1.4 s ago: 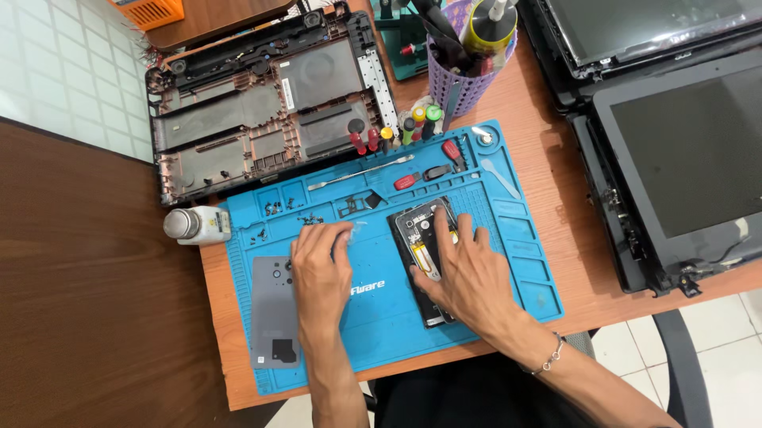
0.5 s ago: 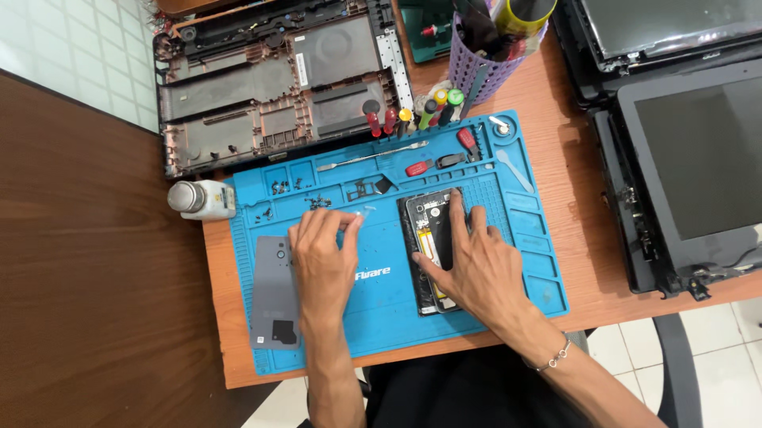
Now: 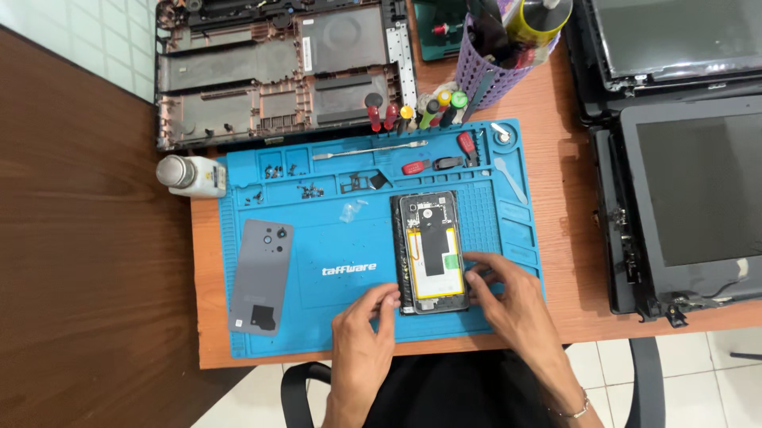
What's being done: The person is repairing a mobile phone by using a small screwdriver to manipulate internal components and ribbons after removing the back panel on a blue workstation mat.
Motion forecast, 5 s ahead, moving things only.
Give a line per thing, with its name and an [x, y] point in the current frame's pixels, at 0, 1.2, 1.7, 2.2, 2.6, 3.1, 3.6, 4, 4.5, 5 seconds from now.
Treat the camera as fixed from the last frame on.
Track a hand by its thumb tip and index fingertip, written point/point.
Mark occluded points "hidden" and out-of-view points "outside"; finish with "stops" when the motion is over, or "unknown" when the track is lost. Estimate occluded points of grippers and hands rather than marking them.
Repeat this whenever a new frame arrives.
opened smartphone with exposed battery: [433, 251] [447, 246] [449, 248] [450, 245] [450, 245] [450, 245] [450, 245] [450, 245] [445, 246] [452, 243]
lime-green precision screwdriver: [429, 115] [429, 115] [429, 115] [429, 115] [429, 115] [425, 126] [431, 126] [399, 243] [416, 267] [425, 268]
left hand: [391, 296]/[393, 287] [421, 263]/[419, 252] [417, 242]/[414, 228] [427, 188]/[422, 176] [429, 140]/[416, 125] [427, 132]/[419, 116] [435, 134]/[427, 121] [400, 220]/[403, 199] [425, 244]/[421, 231] [431, 240]/[428, 224]
right hand: [466, 272]/[464, 251] [482, 270]/[480, 252] [480, 243]/[475, 217] [492, 205]/[493, 172] [463, 142]/[472, 113] [465, 140]/[469, 119] [470, 137]/[475, 114] [481, 197]/[482, 184] [472, 235]/[475, 207] [470, 240]/[477, 204]

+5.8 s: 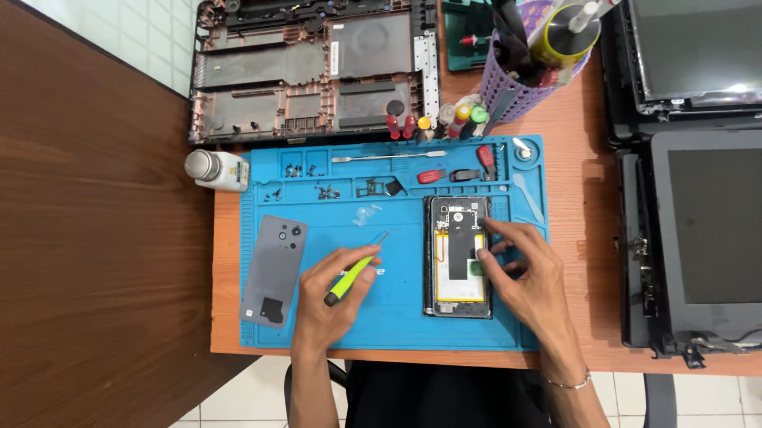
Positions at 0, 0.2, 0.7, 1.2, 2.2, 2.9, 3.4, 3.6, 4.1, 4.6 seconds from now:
lime-green precision screwdriver: [354, 273] [355, 284] [356, 291] [386, 285] [402, 280] [407, 282] [426, 232] [431, 227] [446, 224] hidden
left hand: [368, 266]/[373, 254] [367, 281]/[363, 277] [364, 286]/[364, 293] [383, 279]/[387, 283] [399, 275]/[405, 281] [421, 286]/[417, 274] [434, 239]/[427, 230] [437, 234]/[430, 223] [450, 231]/[436, 225] [465, 234]/[453, 213]
right hand: [483, 254]/[485, 220] [482, 250]/[484, 221] [486, 249]/[485, 223] [456, 293]/[450, 268] [466, 288]/[466, 278] [472, 273]/[469, 263] [470, 257]/[478, 224] stops

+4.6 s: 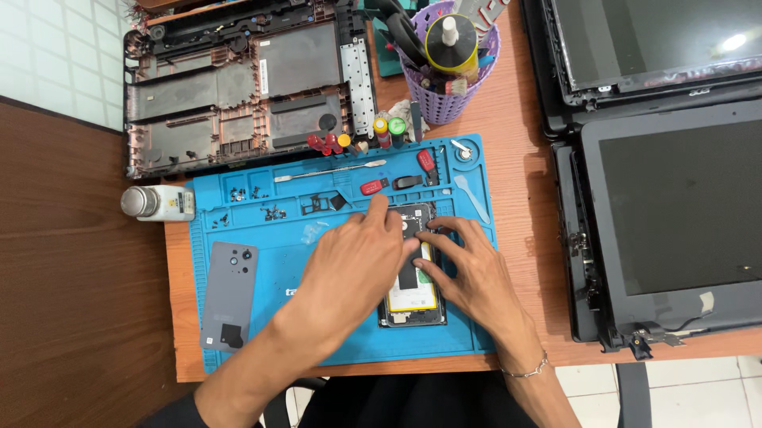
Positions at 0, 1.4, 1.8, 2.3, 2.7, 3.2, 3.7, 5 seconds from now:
left hand: [402, 251]/[388, 231] [399, 256]/[403, 234] [392, 260]/[396, 239] [392, 253]/[396, 234] [393, 255]/[399, 236] [392, 262]/[401, 243] [389, 260]/[404, 238] [303, 269]/[301, 266]
right hand: [417, 265]/[422, 236] [427, 268]/[426, 236] [428, 269]/[427, 236] [426, 267]/[426, 237] [426, 269]/[427, 240] [424, 268]/[426, 240] [421, 269]/[429, 241] [410, 268]/[406, 243]

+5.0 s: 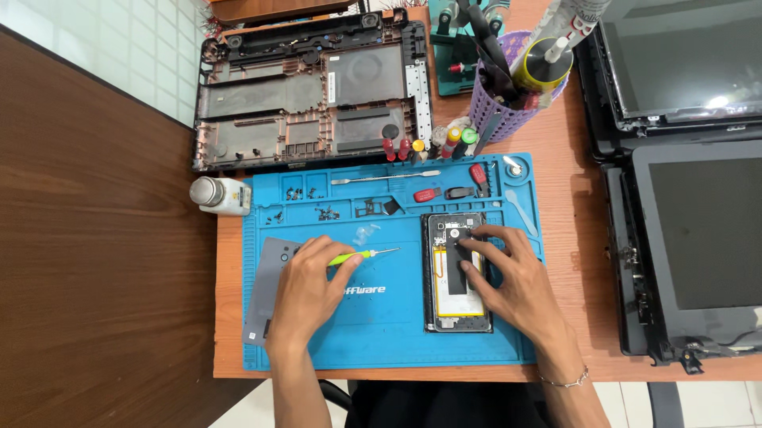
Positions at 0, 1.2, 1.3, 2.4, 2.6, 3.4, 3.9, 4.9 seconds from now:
lime-green precision screwdriver: [354, 257] [413, 259] [413, 259] [414, 242] [414, 242] [436, 245] [443, 252] [419, 245]
left hand: [359, 259]/[354, 257] [423, 264]/[416, 259] [424, 264]/[416, 259] [421, 250]/[401, 250] [420, 249]/[398, 250] [437, 254]/[416, 252] [448, 259]/[426, 258] [423, 253]/[405, 247]
right hand: [463, 266]/[462, 241] [466, 270]/[471, 260] [466, 270]/[472, 261] [462, 275]/[464, 247] [461, 274]/[465, 247] [464, 270]/[471, 239] [470, 265]/[473, 255] [465, 265]/[472, 250]

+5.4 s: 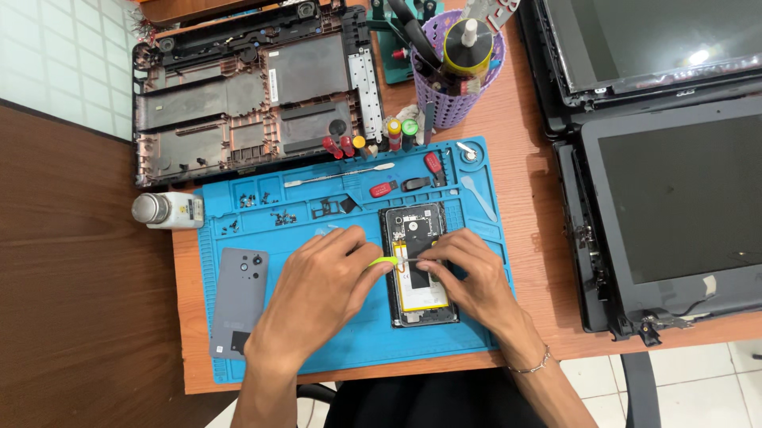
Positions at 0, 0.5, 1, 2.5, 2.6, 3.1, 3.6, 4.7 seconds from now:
lime-green precision screwdriver: [382, 262] [386, 265] [390, 267] [378, 243] [377, 243] [378, 244] [376, 243] hidden
left hand: [386, 270]/[367, 267] [390, 274]/[370, 271] [397, 275]/[381, 270] [379, 249]/[363, 247] [379, 249]/[363, 248] [378, 251]/[364, 249] [380, 249]/[363, 249] [374, 251]/[379, 236]

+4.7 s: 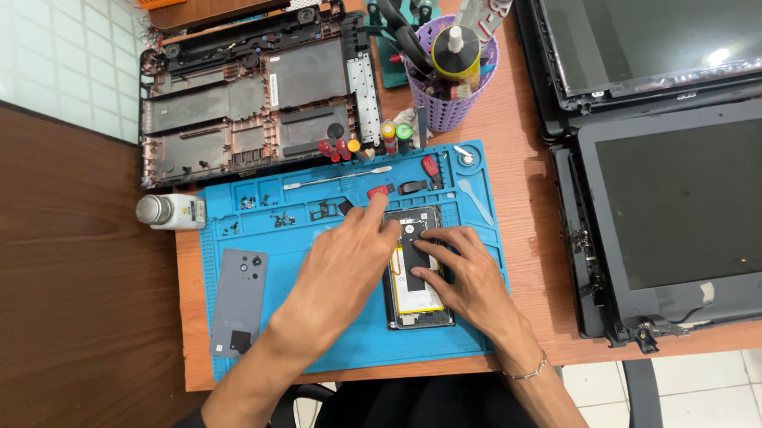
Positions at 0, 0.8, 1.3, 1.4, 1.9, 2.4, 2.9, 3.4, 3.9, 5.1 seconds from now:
lime-green precision screwdriver: hidden hidden hidden hidden hidden hidden hidden [299, 265] [322, 266] [374, 269]
left hand: [368, 251]/[373, 236] [373, 252]/[371, 241] [371, 249]/[370, 235] [374, 251]/[373, 239] [374, 250]/[373, 236] [371, 255]/[369, 246] [364, 249]/[363, 243] [298, 268]/[292, 267] [314, 271]/[311, 270] [361, 272]/[356, 271]
right hand: [416, 273]/[418, 243] [417, 273]/[418, 243] [417, 274]/[417, 244] [416, 273]/[418, 243] [418, 275]/[418, 245] [416, 276]/[418, 246] [415, 275]/[416, 247] [414, 272]/[412, 246] [412, 273]/[410, 245] [419, 272]/[422, 262]

